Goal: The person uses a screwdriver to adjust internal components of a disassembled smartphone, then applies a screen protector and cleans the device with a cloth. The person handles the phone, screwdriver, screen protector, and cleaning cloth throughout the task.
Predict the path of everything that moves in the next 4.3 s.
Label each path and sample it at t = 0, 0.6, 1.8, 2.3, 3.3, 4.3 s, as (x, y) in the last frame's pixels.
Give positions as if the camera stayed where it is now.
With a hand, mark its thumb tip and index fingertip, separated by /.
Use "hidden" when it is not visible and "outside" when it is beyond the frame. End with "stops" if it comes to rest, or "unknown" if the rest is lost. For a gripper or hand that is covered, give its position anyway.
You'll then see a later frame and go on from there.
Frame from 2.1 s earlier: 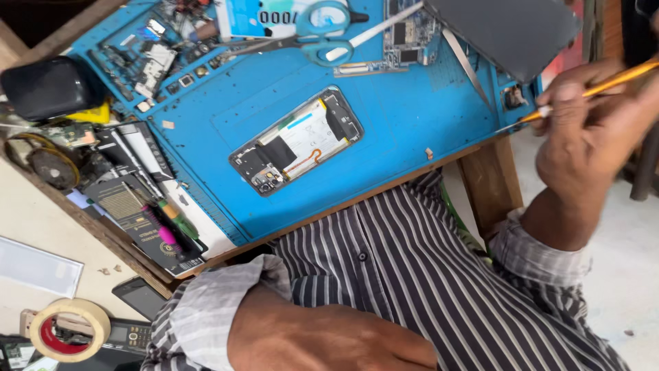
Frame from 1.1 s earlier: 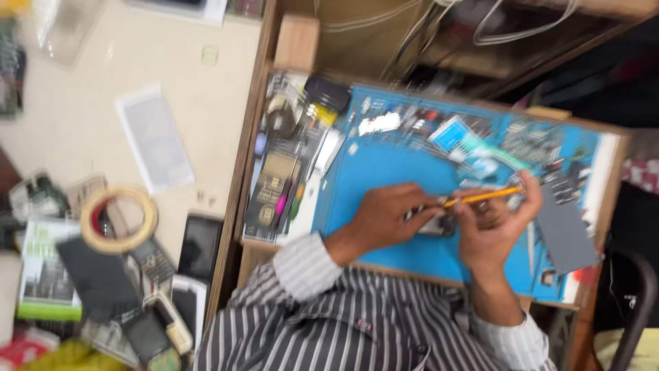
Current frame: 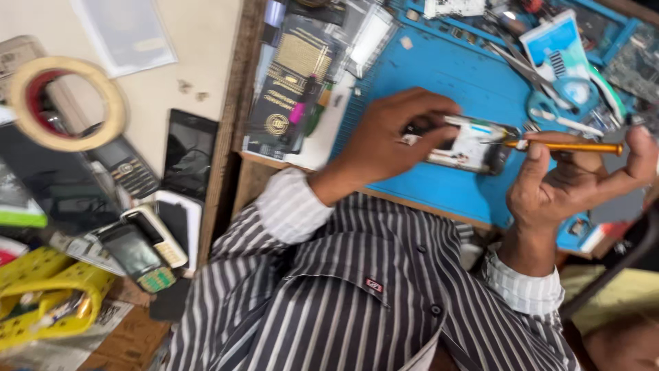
orange precision screwdriver: (561, 146) (541, 168) (532, 183) (540, 184) (517, 66) (492, 50)
left hand: (452, 139)/(456, 114) (458, 165)/(465, 141) (496, 176)/(512, 158) (499, 178)/(519, 151) (423, 126)/(424, 107) (413, 102)/(409, 73)
right hand: (532, 146)/(609, 137) (527, 161)/(584, 166) (519, 180)/(548, 182) (534, 181)/(565, 178) (495, 65)/(552, 52) (493, 47)/(545, 29)

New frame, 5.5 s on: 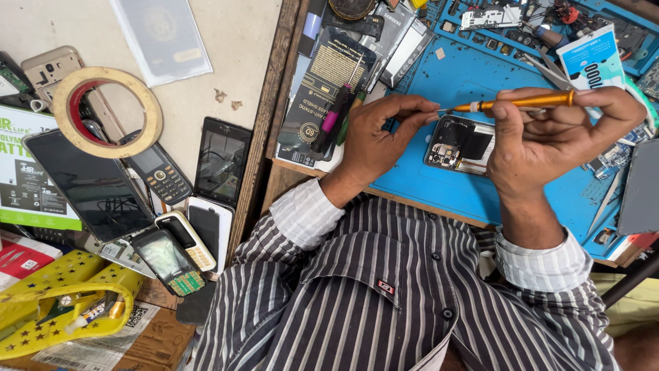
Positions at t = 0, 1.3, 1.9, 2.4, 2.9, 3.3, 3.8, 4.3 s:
orange precision screwdriver: (515, 103) (530, 160) (528, 157) (543, 159) (546, 162) (539, 163) (549, 168) (560, 173)
left hand: (427, 115)/(430, 103) (435, 179)/(465, 106) (436, 177)/(455, 99) (435, 174)/(445, 122) (431, 173)/(443, 132) (430, 175)/(440, 134) (429, 176)/(458, 117) (431, 177)/(463, 114)
right hand: (502, 100)/(569, 102) (514, 163)/(571, 174) (516, 161)/(570, 170) (535, 162)/(592, 172) (535, 165)/(594, 172) (527, 166)/(585, 175) (540, 171)/(598, 183) (551, 171)/(611, 186)

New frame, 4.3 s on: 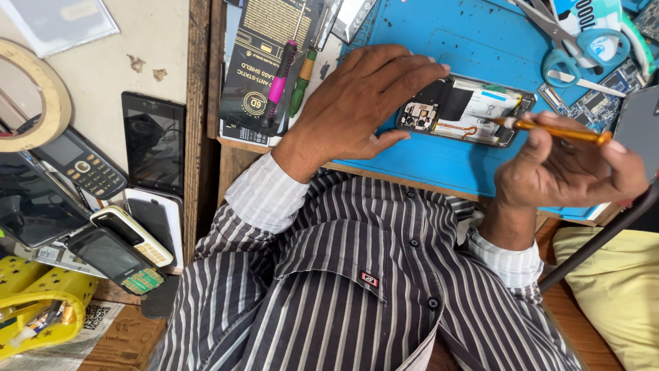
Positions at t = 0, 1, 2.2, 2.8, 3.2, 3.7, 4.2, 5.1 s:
orange precision screwdriver: (551, 131) (488, 79) (526, 30) (510, 57) stops
smartphone with its back removed: (465, 110) (457, 109) (478, 120) (488, 127) (495, 134) (473, 75) (470, 67) (495, 74)
left hand: (407, 142)/(442, 64) (404, 144)/(440, 58) (412, 138)/(438, 115) (418, 147)/(432, 131) (444, 168)/(469, 45) (439, 48)/(507, 2) (399, 3)/outside (509, 98)/outside
right hand: (541, 129)/(607, 143) (451, 87)/(521, 81) (530, 44)/(553, 26) (511, 131)/(528, 102) (531, 121)/(515, 114) (466, 144)/(507, 88) (419, 169)/(495, 94) (464, 160)/(483, 91)

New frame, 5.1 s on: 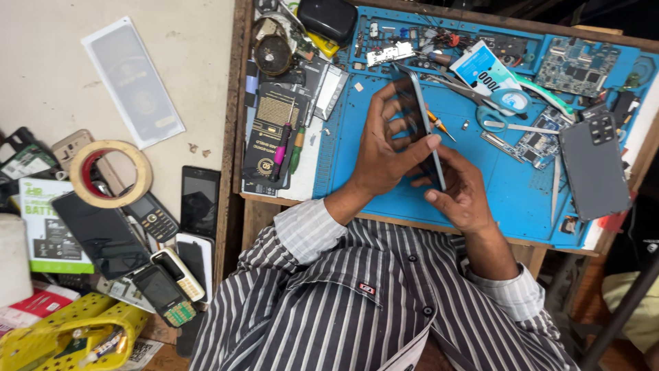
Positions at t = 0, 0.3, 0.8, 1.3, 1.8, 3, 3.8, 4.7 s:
smartphone with its back removed: (422, 129) (422, 128) (418, 126) (416, 130) (414, 129) (418, 132) (449, 126) (445, 147)
left hand: (433, 141)/(406, 85) (433, 134)/(406, 85) (431, 132)/(404, 90) (426, 135)/(401, 94) (425, 137)/(402, 95) (435, 141)/(401, 95) (430, 140)/(416, 103) (425, 136)/(421, 128)
right hand: (425, 193)/(429, 143) (416, 182)/(442, 149) (431, 168)/(444, 154) (427, 170)/(442, 158) (426, 171)/(440, 159) (433, 173)/(446, 165) (425, 180)/(480, 126) (423, 201)/(466, 138)

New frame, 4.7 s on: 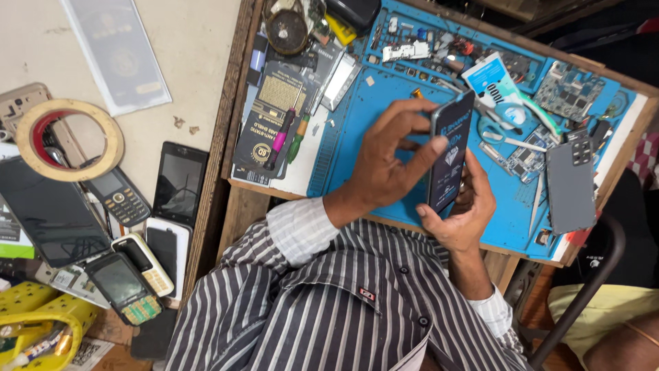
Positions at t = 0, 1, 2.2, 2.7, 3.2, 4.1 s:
smartphone with its back removed: (450, 155) (446, 149) (460, 153) (461, 158) (479, 171) (449, 167)
left hand: (440, 141)/(432, 133) (435, 135)/(422, 132) (420, 149)/(418, 120) (416, 152)/(413, 123) (441, 187)/(441, 159) (377, 181)/(373, 148)
right hand: (419, 207)/(465, 149) (418, 200)/(462, 146) (457, 184)/(477, 173) (461, 185)/(481, 175) (461, 181)/(467, 172) (442, 201)/(478, 159)

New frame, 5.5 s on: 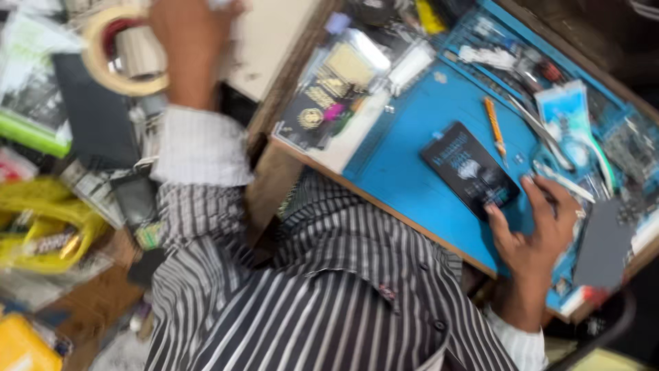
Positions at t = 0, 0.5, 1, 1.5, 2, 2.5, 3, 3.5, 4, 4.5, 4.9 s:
smartphone with its back removed: (471, 170) (500, 165) (514, 175) (548, 202) (548, 202) (548, 202) (548, 202) (548, 202) (548, 202) (548, 202) (544, 183)
translucent white sleeve: hidden outside outside (536, 170) (565, 193) (581, 185) (649, 224) (638, 234) stops
black and gold glass screen protector: hidden hidden hidden (529, 168) (560, 192) (570, 184) (549, 161) (505, 156) (496, 177) stops
left hand: (244, 5)/outside outside (253, 15)/outside (497, 144)/(520, 110) (500, 188)/(527, 137) (509, 180)/(523, 133) (492, 146)/(500, 146) (462, 137)/(473, 126) (462, 167)/(474, 125) (443, 184)/(484, 124) (441, 185)/(479, 126)
right hand: (487, 208)/(526, 188) (485, 220)/(536, 186) (489, 209)/(525, 169) (566, 194)/(620, 174) (613, 208)/(624, 206) (626, 214)/(637, 218) outside (649, 260)/outside (496, 218)/(514, 210) (499, 221)/(513, 214) (499, 220)/(513, 216)

